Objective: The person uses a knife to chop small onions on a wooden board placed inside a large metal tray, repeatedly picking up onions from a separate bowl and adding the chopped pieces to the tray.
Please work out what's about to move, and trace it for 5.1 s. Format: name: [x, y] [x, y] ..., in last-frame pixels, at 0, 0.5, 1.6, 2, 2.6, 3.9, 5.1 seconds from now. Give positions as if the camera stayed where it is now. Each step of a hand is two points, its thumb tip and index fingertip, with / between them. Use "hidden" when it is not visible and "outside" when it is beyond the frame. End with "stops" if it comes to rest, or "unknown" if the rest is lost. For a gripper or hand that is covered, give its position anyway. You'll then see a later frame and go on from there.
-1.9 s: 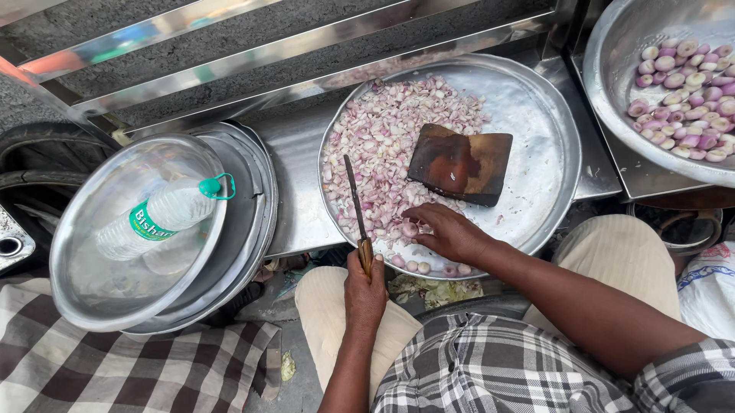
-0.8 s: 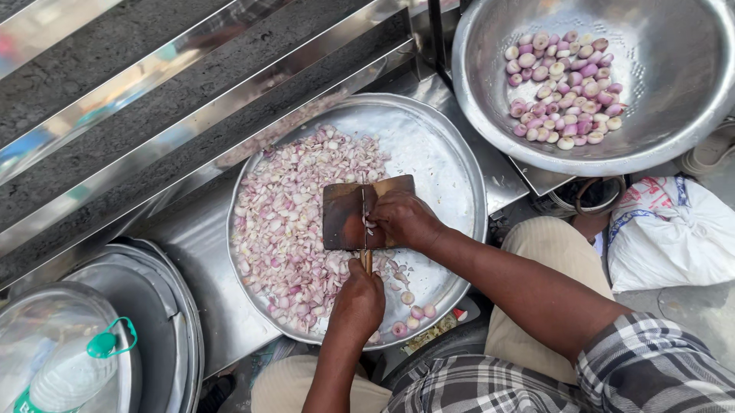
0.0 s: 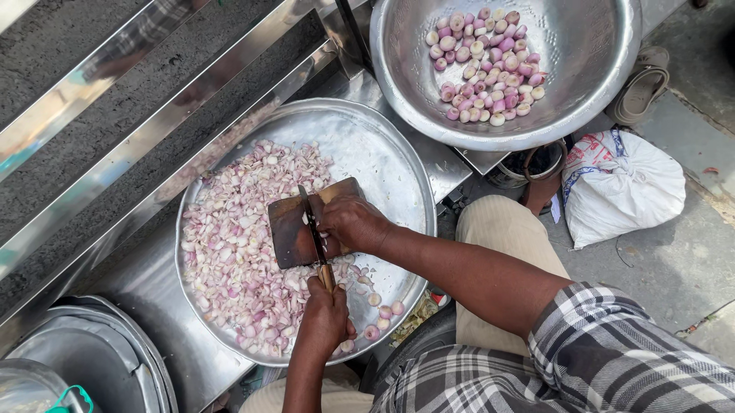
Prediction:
knife with wooden handle: [318, 247] [321, 247] [310, 255] [318, 249] [325, 247] [272, 313] [310, 274]
small peeled onion: [323, 232] [318, 234] [307, 232] [314, 228] [317, 228] hidden hidden
left hand: [344, 286]/[333, 290] [348, 285]/[336, 286] [334, 292]/[325, 296] [343, 286]/[331, 289] [353, 281]/[346, 283] [298, 343]/[290, 348] [330, 310]/[325, 312]
right hand: [325, 227]/[320, 228] [323, 232]/[319, 231] [324, 232]/[318, 233] [324, 233]/[321, 231] [327, 231]/[325, 231] [341, 288]/[336, 282] [321, 236]/[315, 224]

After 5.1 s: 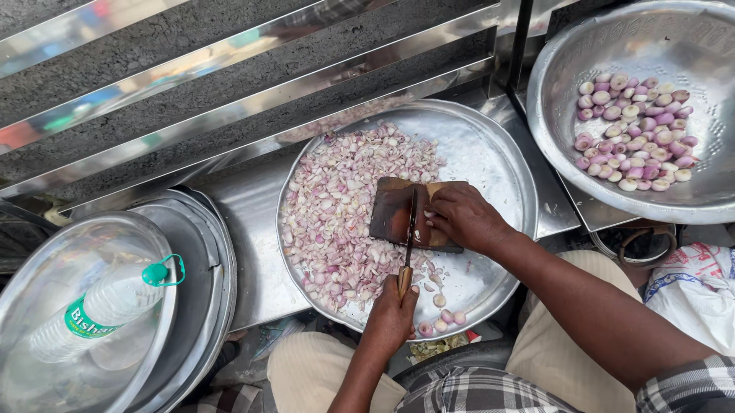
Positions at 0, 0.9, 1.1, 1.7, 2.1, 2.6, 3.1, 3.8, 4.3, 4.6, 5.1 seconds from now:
knife with wooden handle: [409, 249] [424, 228] [424, 229] [426, 234] [427, 232] [426, 234] [424, 232] [420, 234] [379, 245] [340, 253] [331, 267]
left hand: [416, 287]/[406, 288] [430, 269]/[415, 265] [432, 272]/[418, 269] [437, 277]/[423, 274] [438, 276]/[427, 275] [435, 274]/[427, 275] [434, 272]/[421, 270] [429, 272]/[417, 273] [391, 286]/[376, 278] [361, 294]/[352, 294] [354, 304]/[343, 301]
right hand: [434, 220]/[432, 208] [433, 218]/[431, 213] [434, 217]/[430, 212] [434, 218]/[430, 213] [435, 218]/[432, 213] [433, 218]/[432, 214] [432, 219]/[431, 216] [449, 202]/[436, 179] [449, 196]/[437, 179] [428, 251]/[419, 241] [382, 314]/[372, 301]

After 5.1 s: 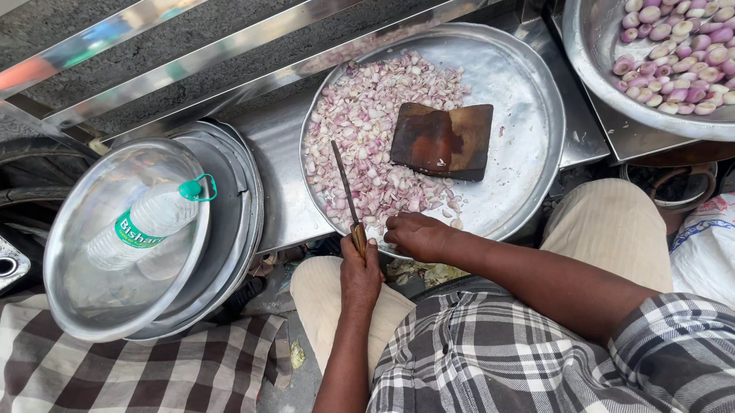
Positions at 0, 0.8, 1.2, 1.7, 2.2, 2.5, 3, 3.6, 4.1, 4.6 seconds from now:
knife with wooden handle: [350, 205] [405, 196] [441, 163] [439, 171] [444, 176] [446, 178] [446, 176] stops
left hand: [372, 240]/[361, 238] [413, 236]/[402, 234] [447, 197]/[436, 204] [445, 212]/[430, 211] [453, 213]/[434, 210] [456, 216]/[440, 214] [455, 213]/[444, 212] [459, 211]/[451, 214] [450, 210]/[435, 210] [455, 210]/[441, 210]
right hand: [399, 252]/[389, 241] [451, 157]/[448, 150] [454, 160]/[449, 150] [450, 162]/[446, 157] [452, 160]/[450, 156] stops

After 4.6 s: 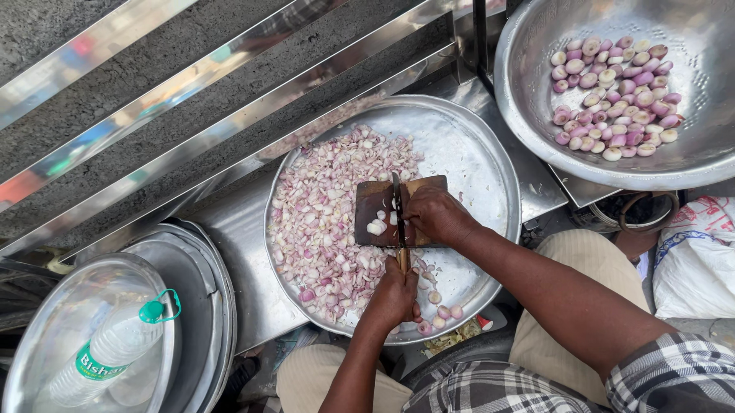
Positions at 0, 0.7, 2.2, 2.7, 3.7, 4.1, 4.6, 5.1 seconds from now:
knife with wooden handle: [401, 232] [392, 234] [312, 270] [393, 244] [404, 235] [403, 235] [402, 234] [392, 230]
small peeled onion: hidden hidden [400, 228] [400, 219] [402, 221] [400, 220] [399, 219] [400, 211]
left hand: [417, 271]/[404, 270] [409, 270]/[401, 273] [340, 314]/[333, 307] [402, 282]/[395, 284] [417, 278]/[404, 275] [418, 276]/[408, 274] [418, 274]/[411, 273] [407, 271]/[397, 274]
right hand: [409, 219]/[406, 217] [409, 215]/[407, 214] [406, 237]/[403, 228] [406, 224]/[404, 216] stops

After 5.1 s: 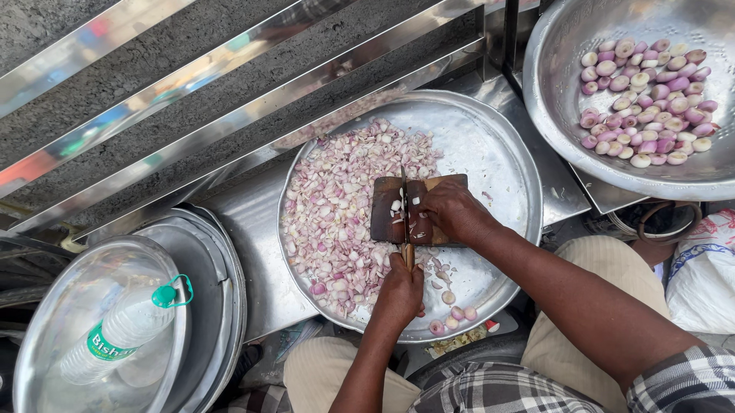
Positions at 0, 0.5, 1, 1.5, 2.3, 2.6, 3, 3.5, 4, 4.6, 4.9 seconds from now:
knife with wooden handle: [407, 225] [418, 229] [414, 228] [379, 262] [364, 270] [370, 272] [377, 272] [407, 240] [411, 223] [416, 229] [416, 225]
small peeled pink onion: [457, 312] [457, 312] [457, 312] [457, 312] [448, 300] [441, 291] [431, 268] [419, 209] stops
left hand: [421, 266]/[410, 269] [432, 269]/[425, 268] [425, 272]/[412, 269] [401, 304]/[387, 300] [383, 311]/[374, 310] [386, 314]/[375, 307] [391, 317]/[379, 308] [416, 280]/[407, 280] [422, 261]/[413, 264] [429, 272]/[415, 271] [429, 270]/[416, 269]
right hand: [425, 216]/[419, 213] [424, 217]/[420, 213] [432, 197]/[418, 182] [440, 200]/[428, 185] [449, 306]/[443, 296] [449, 297]/[439, 286] [435, 272]/[428, 258] [424, 213]/[422, 204] [422, 214]/[417, 205] [424, 213]/[422, 209] [424, 212]/[422, 208]

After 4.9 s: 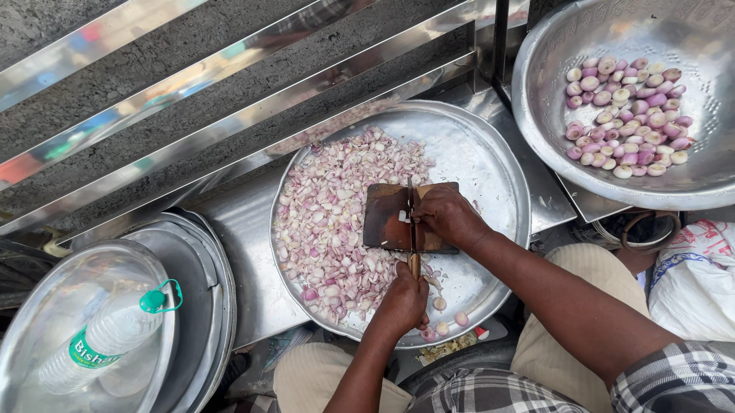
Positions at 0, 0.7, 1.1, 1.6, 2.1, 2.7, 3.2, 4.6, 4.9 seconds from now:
knife with wooden handle: [413, 234] [413, 235] [419, 240] [410, 233] [415, 237] [416, 237] [360, 265] [388, 279] [405, 245]
small peeled pale onion: [440, 303] [440, 303] [440, 303] [440, 303] [440, 303] [440, 303] [440, 303] hidden [418, 219]
left hand: [426, 279]/[413, 277] [429, 279]/[419, 279] [433, 276]/[425, 278] [421, 276]/[409, 278] [427, 277]/[414, 277] [430, 274]/[424, 277] [386, 304]/[372, 303] [397, 325]/[386, 319] [414, 285]/[401, 282]
right hand: [421, 221]/[419, 217] [421, 219]/[417, 214] [420, 220]/[414, 215] [420, 221]/[418, 219] [422, 222]/[419, 220] [421, 221]/[417, 220] [422, 211]/[414, 203] [418, 231]/[415, 221] [422, 224]/[418, 216]

